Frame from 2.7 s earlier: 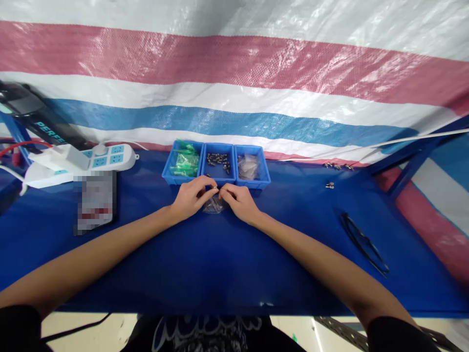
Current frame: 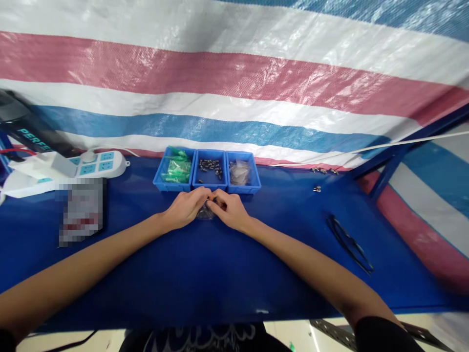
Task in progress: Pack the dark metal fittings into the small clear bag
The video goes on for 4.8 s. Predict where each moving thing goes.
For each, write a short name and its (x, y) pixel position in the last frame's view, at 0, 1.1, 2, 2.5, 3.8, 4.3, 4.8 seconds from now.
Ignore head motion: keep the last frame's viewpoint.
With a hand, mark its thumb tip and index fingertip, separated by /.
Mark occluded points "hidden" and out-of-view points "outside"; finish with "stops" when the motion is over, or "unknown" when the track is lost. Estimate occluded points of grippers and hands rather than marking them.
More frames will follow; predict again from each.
right hand: (209, 203)/(211, 203) (218, 194)/(217, 203) (225, 185)/(226, 198) (219, 191)/(219, 200) (211, 202)/(212, 202) (213, 201)/(214, 202) (214, 199)/(213, 199)

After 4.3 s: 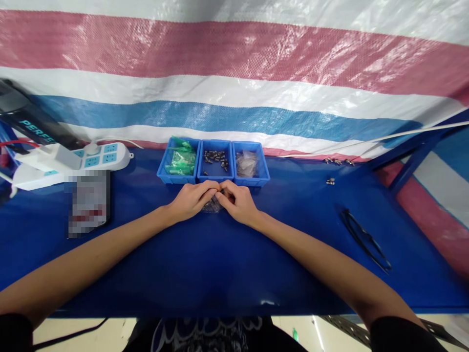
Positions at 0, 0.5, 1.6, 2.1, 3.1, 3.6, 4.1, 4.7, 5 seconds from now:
left hand: (214, 191)/(219, 189) (215, 193)/(219, 190) (216, 191)/(217, 190) (213, 188)/(211, 186) (202, 178)/(200, 177) (202, 178)/(200, 177) (210, 185)/(209, 183) (218, 199)/(218, 194) (216, 197)/(217, 193)
right hand: (218, 194)/(218, 195) (219, 192)/(218, 192) (219, 191)/(219, 199) (220, 190)/(220, 197) (191, 258)/(181, 249) (210, 202)/(207, 202) (221, 188)/(216, 185) (222, 188)/(225, 204) (221, 189)/(227, 205)

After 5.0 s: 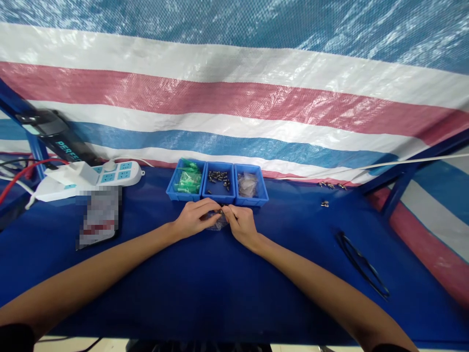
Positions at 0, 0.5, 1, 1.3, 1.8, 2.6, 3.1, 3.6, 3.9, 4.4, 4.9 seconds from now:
left hand: (219, 214)/(220, 210) (217, 209)/(221, 205) (214, 205)/(215, 201) (207, 201)/(210, 206) (209, 205)/(211, 209) (214, 206)/(221, 204) (214, 206)/(221, 201) (216, 206)/(220, 204) (218, 208)/(223, 208) (218, 205)/(221, 206) (214, 201)/(219, 201)
right hand: (224, 207)/(229, 223) (223, 210)/(221, 215) (223, 210)/(222, 215) (222, 210)/(221, 216) (221, 211)/(219, 217) (219, 212)/(219, 219) (216, 216)/(219, 224) (216, 216)/(218, 224) (215, 217)/(219, 226) (218, 213)/(218, 220) (214, 220)/(215, 214)

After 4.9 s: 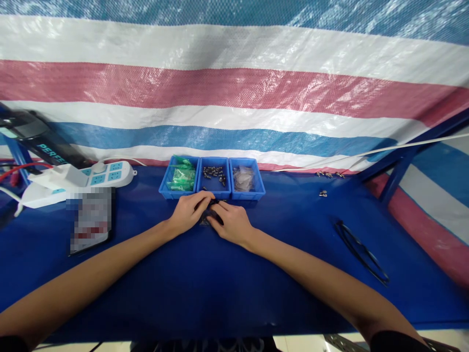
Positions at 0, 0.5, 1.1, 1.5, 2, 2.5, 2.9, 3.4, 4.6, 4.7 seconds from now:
left hand: (209, 198)/(214, 198) (208, 199)/(214, 198) (209, 199)/(215, 199) (211, 201)/(214, 199) (216, 209)/(214, 205) (213, 207)/(214, 204) (212, 204)/(213, 200) (209, 201)/(212, 198) (214, 206)/(215, 201) (214, 207)/(215, 200)
right hand: (210, 217)/(211, 211) (216, 212)/(217, 209) (211, 214)/(211, 211) (215, 205)/(214, 203) (217, 202)/(216, 205) stops

